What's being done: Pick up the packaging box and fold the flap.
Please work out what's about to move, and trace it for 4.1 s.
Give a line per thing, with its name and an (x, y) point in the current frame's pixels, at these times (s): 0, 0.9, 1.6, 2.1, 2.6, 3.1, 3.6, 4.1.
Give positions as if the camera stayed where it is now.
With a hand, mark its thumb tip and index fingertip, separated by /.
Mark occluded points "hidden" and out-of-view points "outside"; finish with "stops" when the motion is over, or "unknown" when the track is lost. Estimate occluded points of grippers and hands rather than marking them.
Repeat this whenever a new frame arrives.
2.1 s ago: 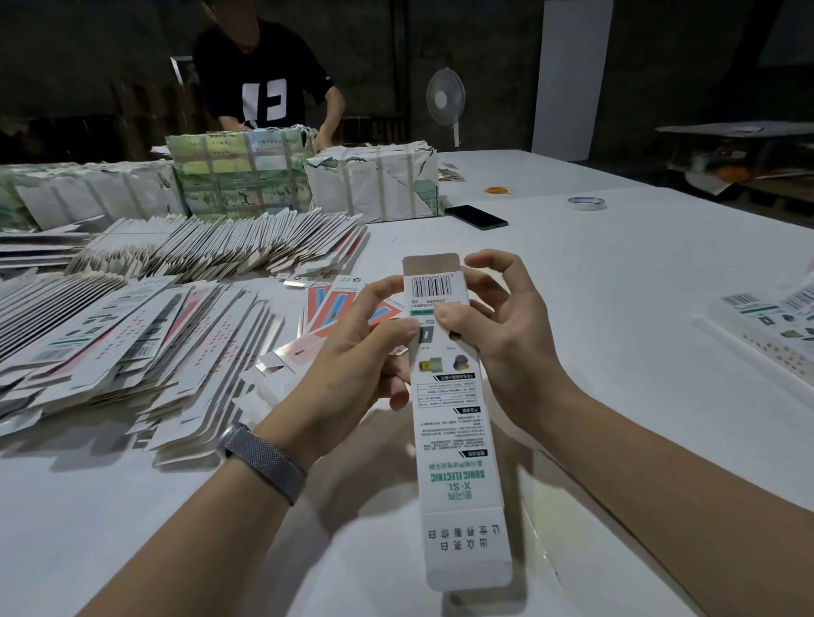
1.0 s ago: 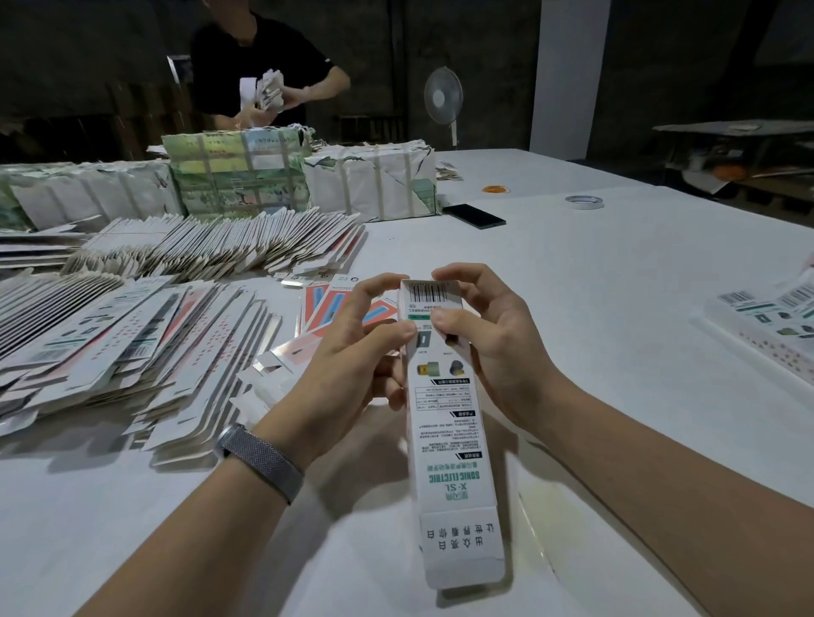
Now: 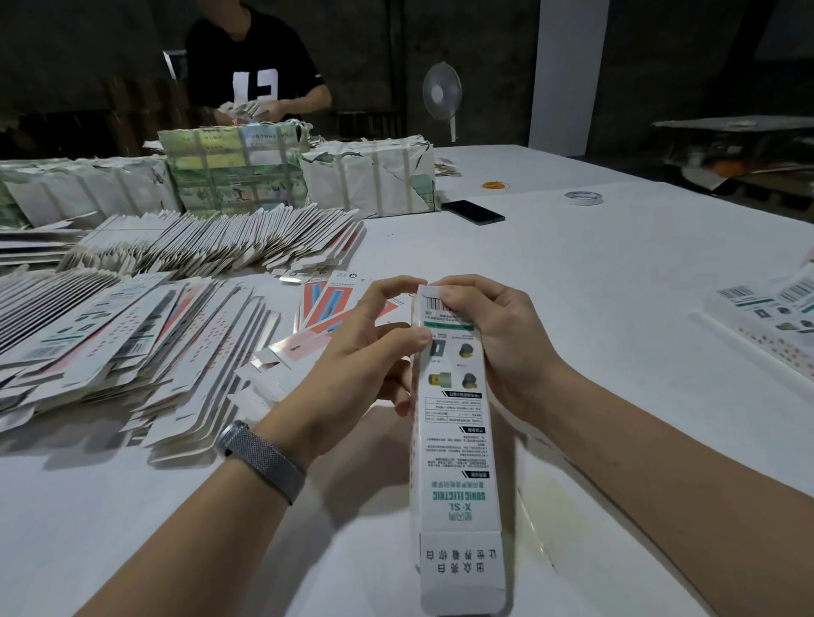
white toothbrush packaging box: (455, 430) (440, 432) (450, 439) (442, 440) (441, 423) (444, 420) stops
left hand: (424, 334)/(428, 295) (430, 335)/(436, 294) (441, 341)/(439, 286) (426, 339)/(438, 288) (416, 329)/(423, 281) (416, 326)/(421, 281) (414, 327)/(418, 285) (415, 320)/(417, 283)
right hand: (437, 292)/(431, 301) (441, 296)/(447, 317) (452, 293)/(461, 312) (447, 288)/(441, 310) (439, 285)/(450, 261) (440, 290)/(447, 284) (438, 291)/(452, 281) (430, 289)/(441, 290)

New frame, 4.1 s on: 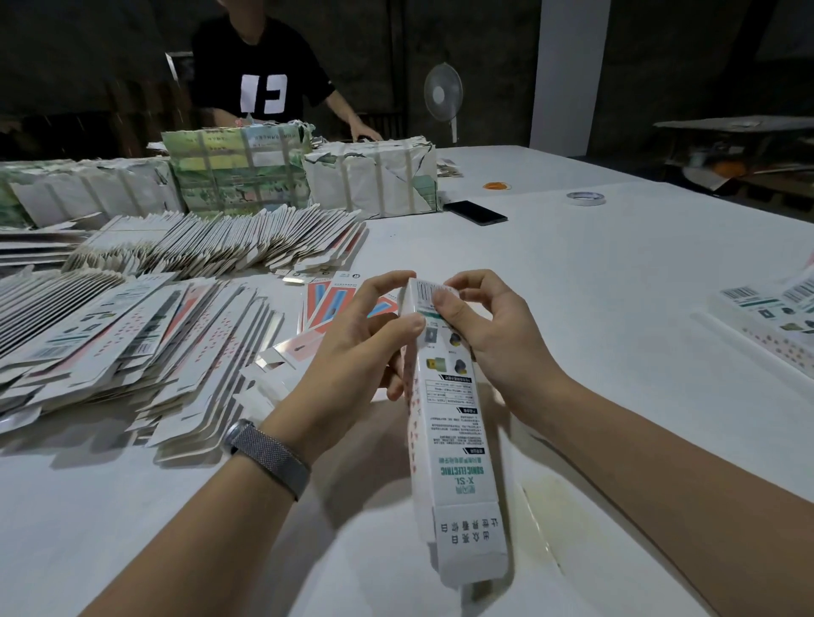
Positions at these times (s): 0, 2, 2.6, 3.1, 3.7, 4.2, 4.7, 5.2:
white toothbrush packaging box: (449, 415) outside stops
white toothbrush packaging box: hidden hidden (391, 327) (386, 239) (423, 328) (408, 332) (413, 339) (434, 336)
left hand: (420, 320)/(422, 283) (399, 333)/(411, 316) (378, 354)/(375, 310) (348, 265)/(358, 272) (401, 293)/(420, 278) (380, 281)/(429, 286) (410, 290)/(439, 294) (424, 284)/(426, 271)
right hand: (435, 289)/(445, 291) (678, 282)/(666, 269) (428, 333)/(414, 337) (437, 315)/(427, 320) (442, 286)/(424, 286) (423, 294)/(408, 290) (428, 290)/(410, 291) (446, 289)/(417, 278)

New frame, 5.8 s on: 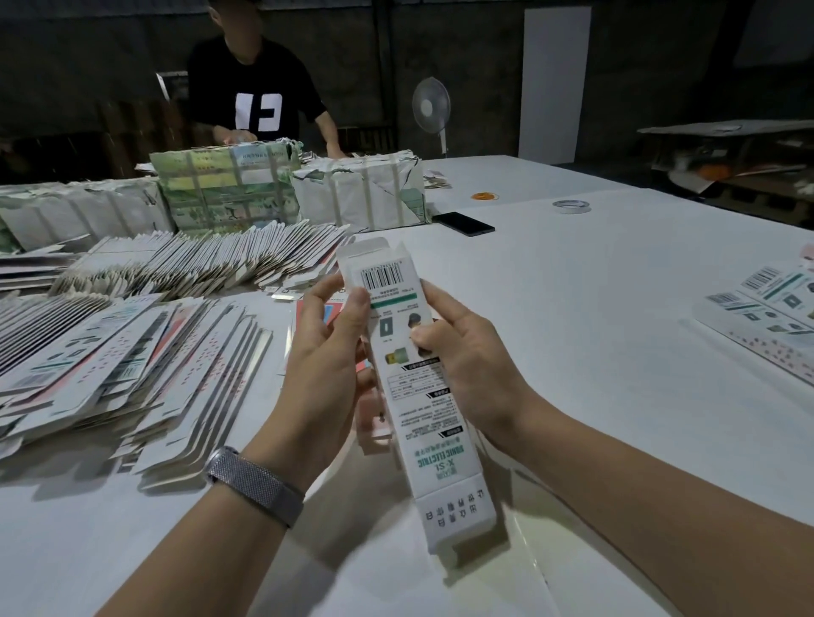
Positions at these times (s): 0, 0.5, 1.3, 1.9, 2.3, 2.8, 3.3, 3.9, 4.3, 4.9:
white toothbrush packaging box: (415, 388) (435, 415) (439, 433) (440, 437) (440, 438) (446, 451) (437, 455) (444, 457) (439, 462) (439, 462)
left hand: (364, 291)/(363, 272) (382, 302)/(393, 285) (399, 301)/(413, 301) (393, 307)/(400, 294) (392, 312)/(404, 304) (405, 316)/(417, 306) (405, 318)/(417, 308) (413, 324)/(427, 301) (421, 332)/(426, 289) (419, 331)/(418, 301)
right hand: (414, 331)/(385, 284) (423, 310)/(417, 267) (428, 316)/(417, 304) (433, 316)/(433, 277) (429, 316)/(418, 295) (428, 307)/(418, 306) (419, 310)/(412, 320) (423, 307)/(431, 328) (430, 307)/(441, 332) (432, 312)/(414, 321)

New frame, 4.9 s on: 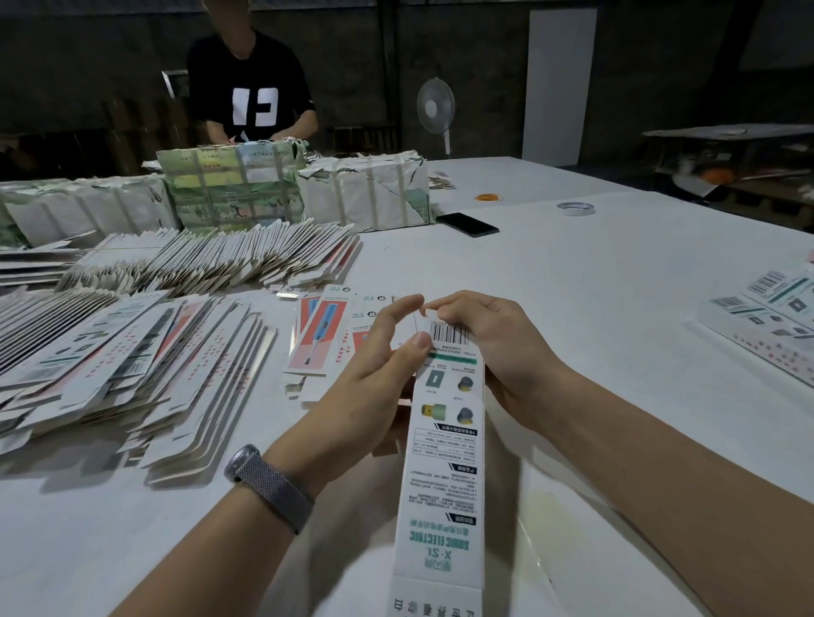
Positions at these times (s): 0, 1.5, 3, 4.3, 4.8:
white toothbrush packaging box: (444, 461) (438, 434) (444, 429) (483, 373) outside
left hand: (425, 330)/(424, 300) (393, 311)/(395, 302) (398, 309)/(412, 295) (360, 284)/(381, 263) unknown
right hand: (438, 312)/(420, 320) (425, 305)/(431, 287) (423, 308)/(428, 293) (407, 336)/(437, 246) outside

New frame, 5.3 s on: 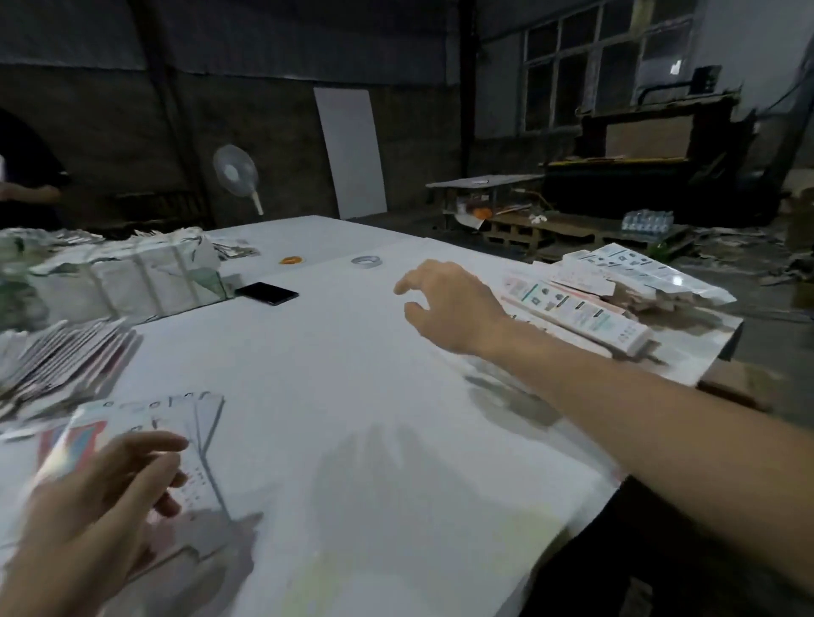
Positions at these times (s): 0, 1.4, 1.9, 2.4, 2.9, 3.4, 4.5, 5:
white toothbrush packaging box: hidden (162, 471) (144, 448) (137, 483) (125, 494) (138, 496) (150, 515) (176, 548)
left hand: (164, 474)/(187, 462) (157, 490)/(152, 419) (99, 462)/(58, 400) (71, 430)/(144, 408) (65, 429)/(158, 406) (87, 430)/(131, 392) (110, 431)/(67, 381) (150, 450)/(127, 397)
right hand: (409, 299)/(395, 288) (202, 423)/(179, 430) (167, 412)/(184, 372) (135, 450)/(145, 401) (103, 474)/(111, 431) (123, 463)/(101, 426) (142, 445)/(131, 397) (172, 441)/(138, 400)

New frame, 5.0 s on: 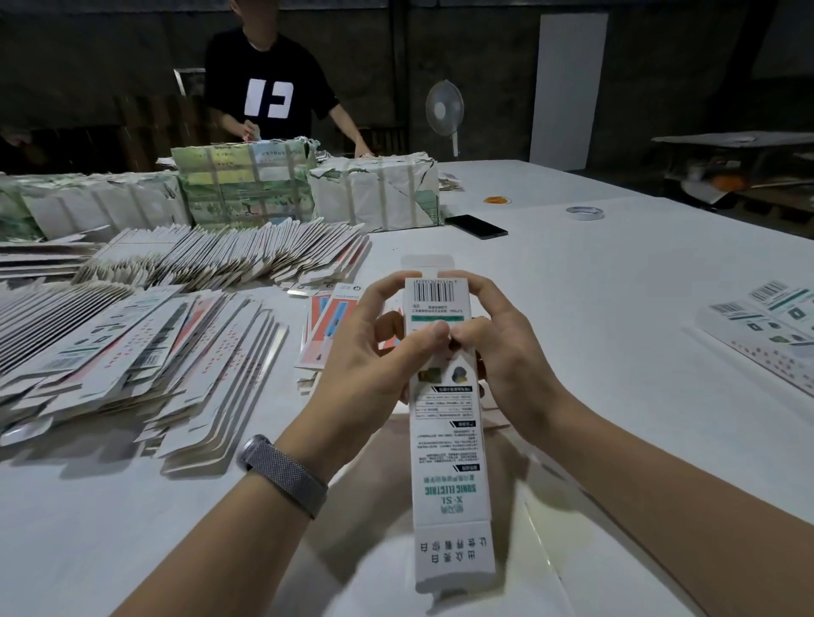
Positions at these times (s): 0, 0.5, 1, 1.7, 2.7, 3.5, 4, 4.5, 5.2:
white toothbrush packaging box: (445, 422) (453, 432) (460, 432) (466, 439) (469, 451) (470, 457) (457, 466) (456, 469) (456, 444)
left hand: (445, 329)/(426, 277) (453, 337)/(434, 289) (459, 345)/(415, 282) (457, 342)/(426, 297) (468, 348)/(443, 304) (472, 357)/(448, 313) (464, 369)/(449, 311) (464, 363)/(450, 315) (451, 339)/(430, 299)
right hand: (456, 329)/(429, 283) (463, 304)/(441, 291) (454, 308)/(448, 279) (454, 310)/(444, 298) (446, 308)/(449, 315) (444, 312)/(451, 325) (454, 311)/(461, 325) (457, 310)/(462, 328) (443, 311)/(448, 287)

